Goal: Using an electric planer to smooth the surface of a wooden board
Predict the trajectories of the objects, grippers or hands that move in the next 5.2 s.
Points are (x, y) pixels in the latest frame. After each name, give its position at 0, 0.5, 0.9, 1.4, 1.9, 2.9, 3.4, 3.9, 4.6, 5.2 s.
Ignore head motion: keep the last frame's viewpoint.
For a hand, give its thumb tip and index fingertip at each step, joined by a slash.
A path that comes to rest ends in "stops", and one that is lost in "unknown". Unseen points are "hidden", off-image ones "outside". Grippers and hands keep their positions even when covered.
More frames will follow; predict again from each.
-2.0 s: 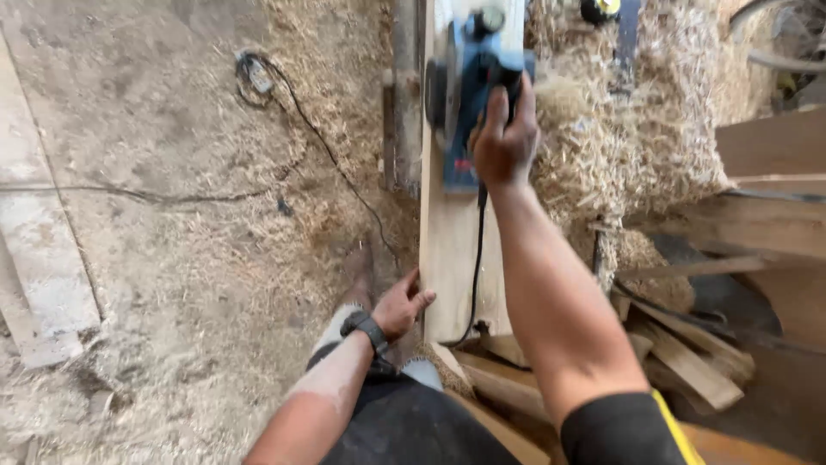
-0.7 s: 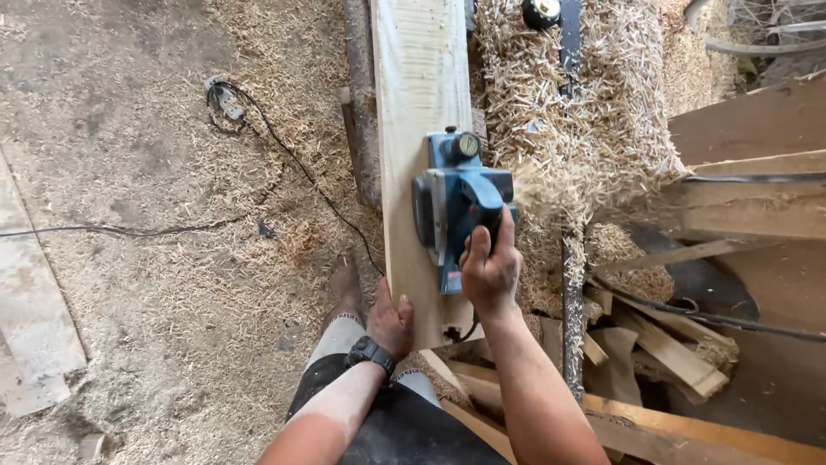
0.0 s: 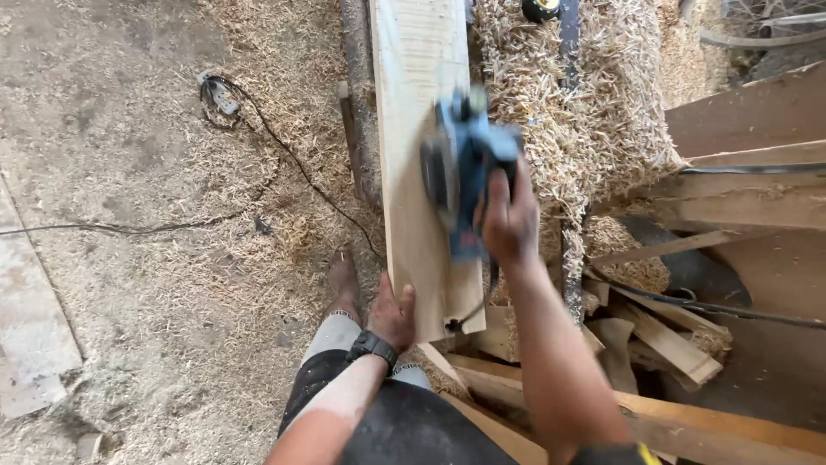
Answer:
blue electric planer: (470, 171) (489, 319) (472, 156) (461, 98) (447, 337) (413, 204) (387, 92) (390, 46) (420, 127) (429, 107)
black power cord: (483, 302) (483, 302) (483, 302) (483, 302) (447, 432) (213, 267) (251, 223) (160, 157) (251, 166) (256, 163)
left hand: (410, 288)/(389, 272) (408, 285)/(380, 267) (410, 289)/(383, 273) (408, 289)/(383, 273) (432, 452)/(457, 409) (201, 302)/(200, 318) (207, 295)/(204, 310) (198, 252)/(189, 266) (191, 243)/(179, 261) (198, 234)/(189, 245)
right hand: (500, 179)/(507, 151) (516, 362)/(528, 331) (501, 166)/(507, 143) (492, 81)/(487, 63) (475, 350)/(474, 321) (439, 236)/(442, 238) (412, 107)/(415, 112) (406, 71)/(422, 55) (426, 155)/(448, 158) (440, 126)/(470, 111)

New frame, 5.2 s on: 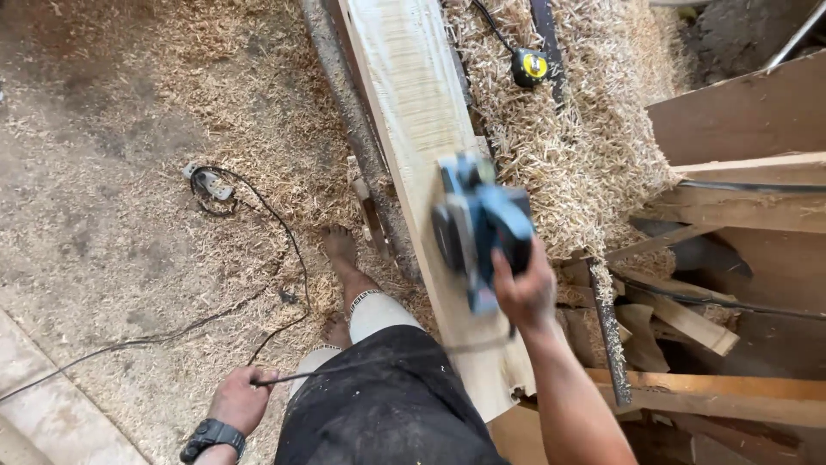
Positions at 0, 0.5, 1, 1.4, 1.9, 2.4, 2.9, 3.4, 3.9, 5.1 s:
blue electric planer: (480, 232) (494, 223) (448, 20) outside outside outside outside outside outside outside
black power cord: (374, 362) (376, 336) (331, 198) (317, 141) (272, 50) outside outside outside outside outside
left hand: (278, 369)/(268, 377) (265, 366)/(259, 369) (192, 243)/(195, 251) (187, 177)/(178, 211) (144, 101)/(139, 112) outside/(105, 17) outside outside outside outside
right hand: (498, 254)/(517, 227) (505, 253)/(523, 250) (459, 36)/(473, 40) outside outside outside outside outside outside outside

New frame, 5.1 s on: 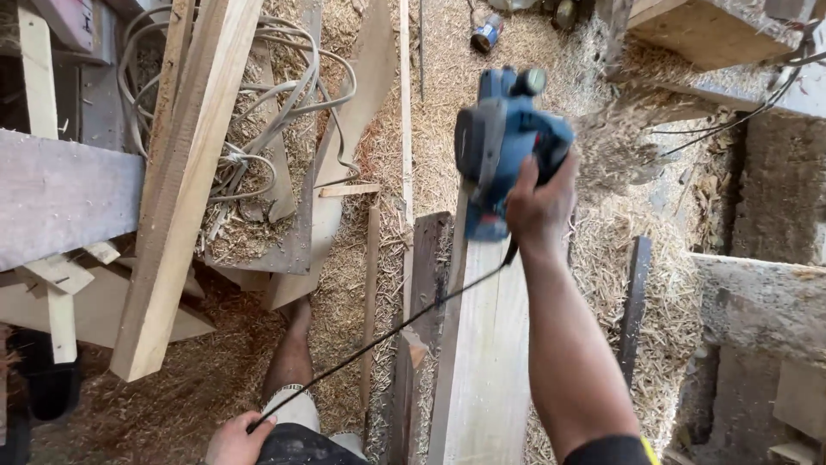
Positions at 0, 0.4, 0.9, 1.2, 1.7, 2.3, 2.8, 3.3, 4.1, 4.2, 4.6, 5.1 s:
blue electric planer: (507, 151) (508, 203) (478, 401) (487, 286) (507, 124) (475, 445) (470, 443) (482, 340) (508, 162) (509, 144) (496, 168) outside
black power cord: (387, 335) (370, 327) (339, 449) (363, 371) (389, 309) outside (357, 451) (358, 388) (386, 326) (393, 317) (396, 293) outside
left hand: (273, 413)/(261, 424) (270, 425)/(261, 429) (237, 448)/(228, 453) (261, 419)/(245, 416) (282, 398)/(276, 402) outside (253, 446)/(245, 449) (252, 431)/(244, 438) (275, 406)/(268, 410) (281, 403)/(274, 406) (275, 413)/(269, 411) outside/(229, 460)
right hand: (530, 161)/(550, 146) (534, 219)/(553, 202) (497, 450)/(516, 438) (505, 317)/(527, 303) (531, 125)/(544, 130) outside outside (497, 376)/(514, 367) (529, 169)/(538, 174) (533, 148)/(542, 148) (542, 147)/(549, 132) outside

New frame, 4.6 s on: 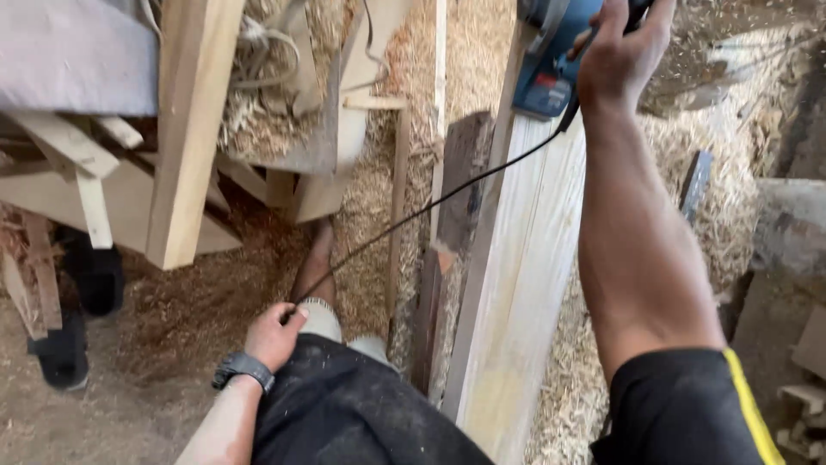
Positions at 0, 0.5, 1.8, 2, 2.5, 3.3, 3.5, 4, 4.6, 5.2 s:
blue electric planer: (558, 45) (494, 419) (512, 315) (519, 272) (552, 122) (551, 88) (550, 226) (520, 408) (543, 258) (597, 35)
black power cord: (426, 208) (326, 383) (388, 345) (391, 320) (401, 264) (451, 183) (408, 300) (387, 424) (389, 340) (436, 233)
left hand: (307, 314)/(300, 313) (262, 362)/(265, 355) (283, 338)/(275, 336) (284, 332)/(274, 327) (292, 318)/(281, 315) (327, 310)/(320, 308) (279, 327)/(273, 326) (290, 354)/(286, 346) (271, 337)/(261, 335) (342, 312)/(333, 308)
right hand: (621, 12)/outside outside (526, 359)/(559, 345) (534, 307)/(563, 292) (574, 136)/(595, 131) (599, 81)/(635, 63) (577, 214)/(627, 199) (524, 463)/(560, 451) (558, 297)/(597, 276) (612, 46)/(651, 23)

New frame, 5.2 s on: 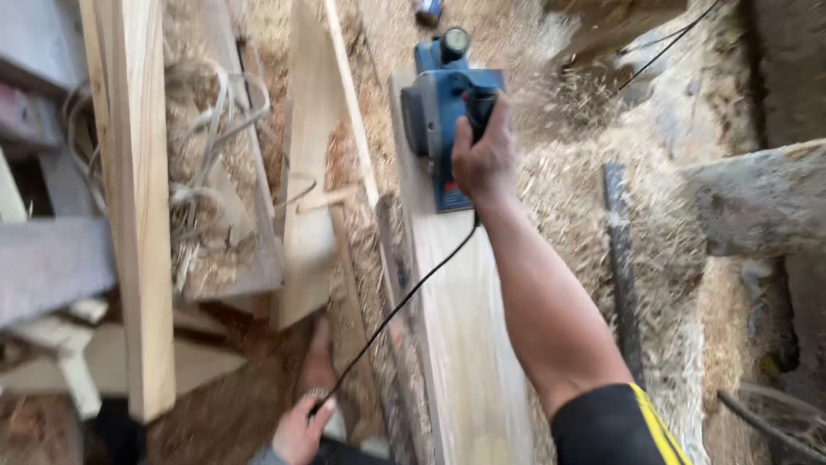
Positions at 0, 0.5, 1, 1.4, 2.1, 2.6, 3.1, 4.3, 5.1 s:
blue electric planer: (449, 116) (487, 244) (520, 327) (506, 219) (469, 68) (519, 387) (514, 337) (479, 86) (498, 392)
black power cord: (400, 306) (421, 342) (456, 403) outside stops
right hand: (463, 121)/(489, 93) (503, 260)/(531, 225) (523, 354)/(552, 331) (514, 234)/(540, 205) (482, 63)/(505, 43) (539, 449)/(565, 417) (532, 394)/(561, 365) (499, 68)/(510, 59) (521, 450)/(548, 421)

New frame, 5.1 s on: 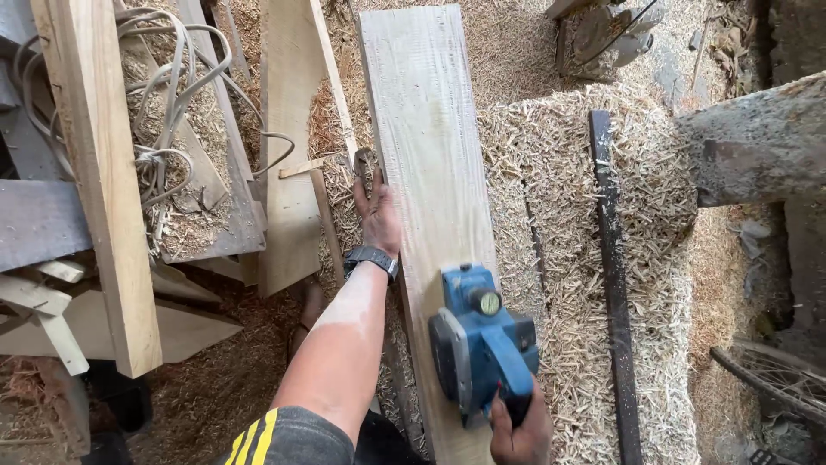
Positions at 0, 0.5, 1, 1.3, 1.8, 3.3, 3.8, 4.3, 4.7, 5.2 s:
blue electric planer: (483, 345) (449, 187) (426, 51) (424, 35) outside (490, 246) (473, 144) (455, 33) (472, 182) (484, 431)
left hand: (383, 187)/(376, 172) (376, 192)/(369, 172) (398, 196)/(376, 174) (394, 198)/(366, 182) (398, 217)/(375, 204) (406, 240)/(384, 226) (406, 240)/(382, 227) (407, 240)/(381, 225) (393, 240)/(382, 224) (390, 234)/(380, 211)
right hand: (504, 399)/(532, 372) (470, 211)/(493, 187) (440, 43)/(462, 21) (447, 18)/(458, 6) outside (497, 271)/(516, 254) (479, 157)/(500, 147) (467, 28)/(483, 28) (502, 202)/(502, 197) outside/(531, 459)

